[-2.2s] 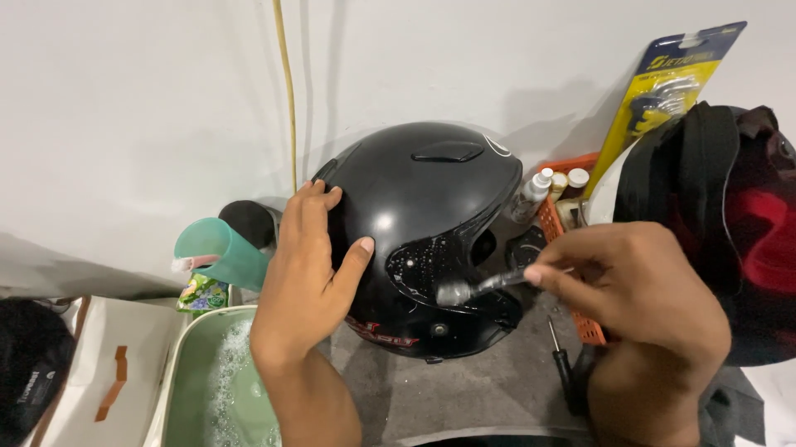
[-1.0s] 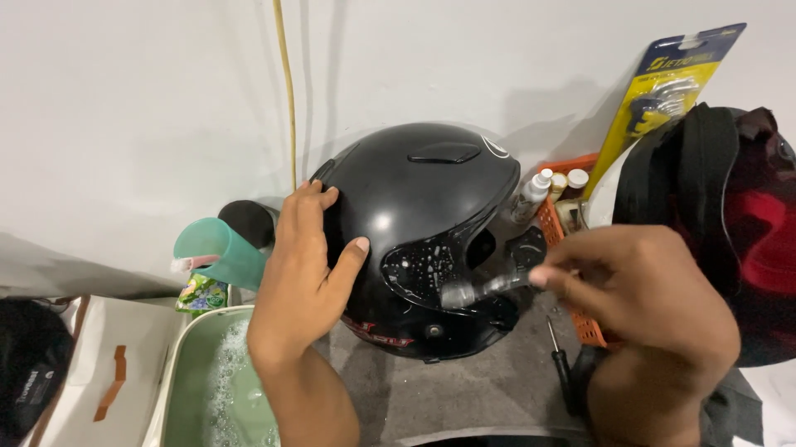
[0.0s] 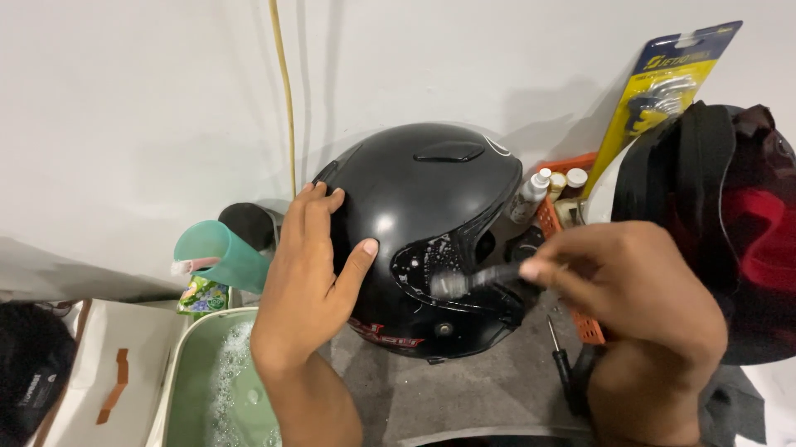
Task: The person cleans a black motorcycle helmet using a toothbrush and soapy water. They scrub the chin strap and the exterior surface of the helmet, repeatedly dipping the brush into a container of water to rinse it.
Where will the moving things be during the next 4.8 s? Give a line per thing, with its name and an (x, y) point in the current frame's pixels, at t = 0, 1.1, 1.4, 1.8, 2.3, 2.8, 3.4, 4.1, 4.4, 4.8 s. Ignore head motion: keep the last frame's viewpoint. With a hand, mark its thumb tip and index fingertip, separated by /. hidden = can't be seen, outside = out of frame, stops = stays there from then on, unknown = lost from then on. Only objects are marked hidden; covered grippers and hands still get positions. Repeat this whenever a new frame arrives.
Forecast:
clear toothbrush: (504, 273) (482, 250) (500, 272) (495, 269) (505, 302) (508, 281) (486, 289) (477, 302) (486, 299) (509, 307)
left hand: (367, 241)/(342, 199) (368, 241)/(343, 198) (358, 241)/(338, 199) (350, 242)/(329, 201) (347, 243)/(328, 203) (344, 242)/(331, 214) (348, 243)/(333, 214) (349, 242)/(332, 205) (354, 242)/(337, 206) (354, 243)/(337, 212)
right hand: (527, 272)/(536, 273) (507, 259)/(518, 268) (522, 275)/(545, 287) (518, 278)/(545, 290) (525, 300)/(566, 309) (533, 286)/(554, 290) (510, 286)/(549, 302) (501, 299)/(558, 310) (509, 296)/(543, 307) (524, 299)/(575, 316)

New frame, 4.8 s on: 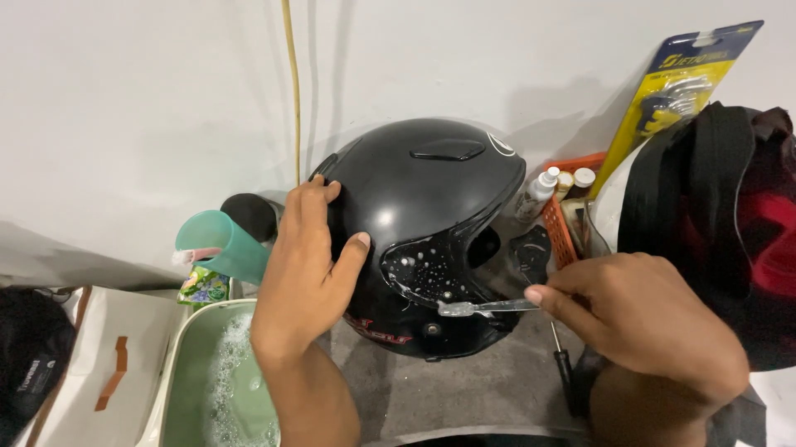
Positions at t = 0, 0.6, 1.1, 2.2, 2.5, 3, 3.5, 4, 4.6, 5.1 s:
clear toothbrush: (512, 305) (550, 309) (562, 306) (510, 264) (503, 261) (532, 233) (538, 232) (524, 233) (563, 219) (516, 249)
right hand: (528, 298)/(579, 317) (574, 304)/(578, 304) (581, 302)/(590, 299) (533, 264)/(545, 258) (529, 258)/(543, 257) (559, 230)/(574, 242) (562, 229)/(573, 235) (544, 227)/(560, 229) (594, 211)/(608, 225) (545, 241)/(562, 259)

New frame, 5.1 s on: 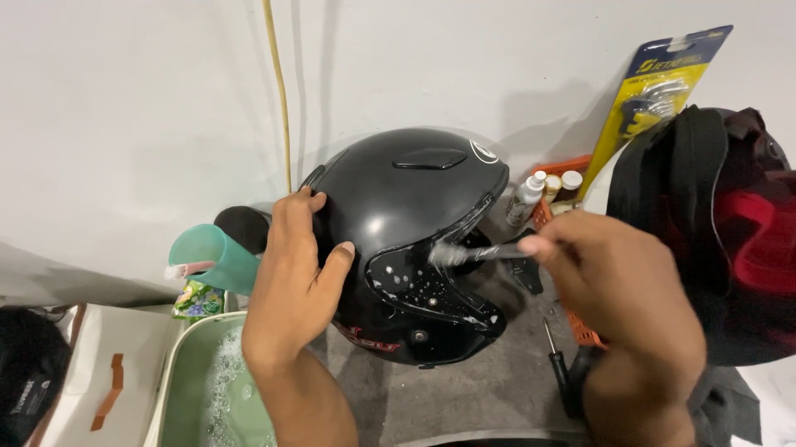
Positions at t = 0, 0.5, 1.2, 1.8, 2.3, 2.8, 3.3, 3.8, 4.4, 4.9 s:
clear toothbrush: (505, 251) (551, 224) (545, 244) (534, 234) (491, 257) (461, 269) (477, 240) (458, 266) (477, 284) (507, 298)
left hand: (340, 245)/(322, 211) (342, 245)/(325, 209) (336, 244)/(322, 211) (335, 245)/(319, 209) (340, 244)/(325, 214) (364, 241)/(340, 199) stops
right hand: (532, 242)/(549, 260) (583, 216)/(599, 234) (571, 237)/(581, 246) (555, 227)/(574, 233) (515, 247)/(532, 250) (484, 258)/(500, 254) (494, 229)/(513, 236) (476, 252)/(495, 253) (489, 272)/(507, 272) (518, 284)/(543, 284)

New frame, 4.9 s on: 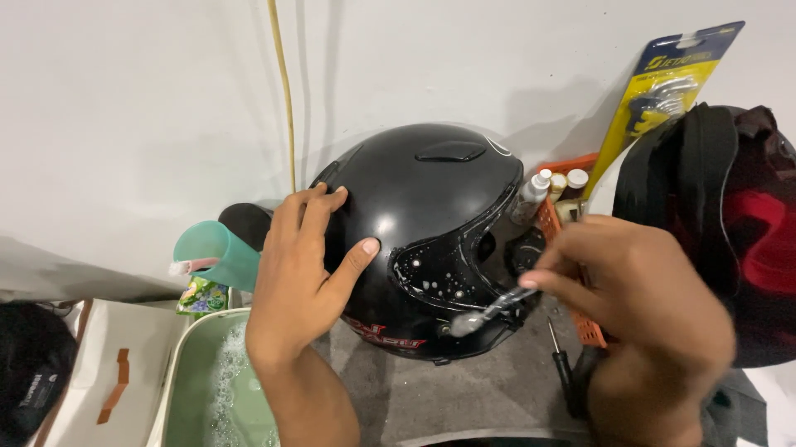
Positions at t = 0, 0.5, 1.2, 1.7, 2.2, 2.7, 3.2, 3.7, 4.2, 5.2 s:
black motorcycle helmet: (422, 238) (420, 238) (419, 238) (420, 238) (414, 239) (402, 242) (395, 244) stops
clear toothbrush: (511, 297) (470, 277) (517, 279) (512, 277) (517, 286) (530, 301) (491, 235) (532, 217) (533, 214) (469, 255)
left hand: (370, 240)/(346, 194) (366, 240)/(342, 194) (367, 240)/(343, 195) (367, 240)/(342, 196) (356, 241)/(334, 200) (322, 244)/(314, 197) (308, 244)/(318, 176) stops
right hand: (522, 283)/(548, 283) (485, 268)/(506, 265) (535, 276)/(557, 264) (527, 270)/(547, 259) (532, 271)/(548, 257) (543, 291)/(560, 284) (512, 243)/(541, 249) (552, 225)/(593, 257) (553, 222)/(583, 243) (493, 262)/(534, 279)

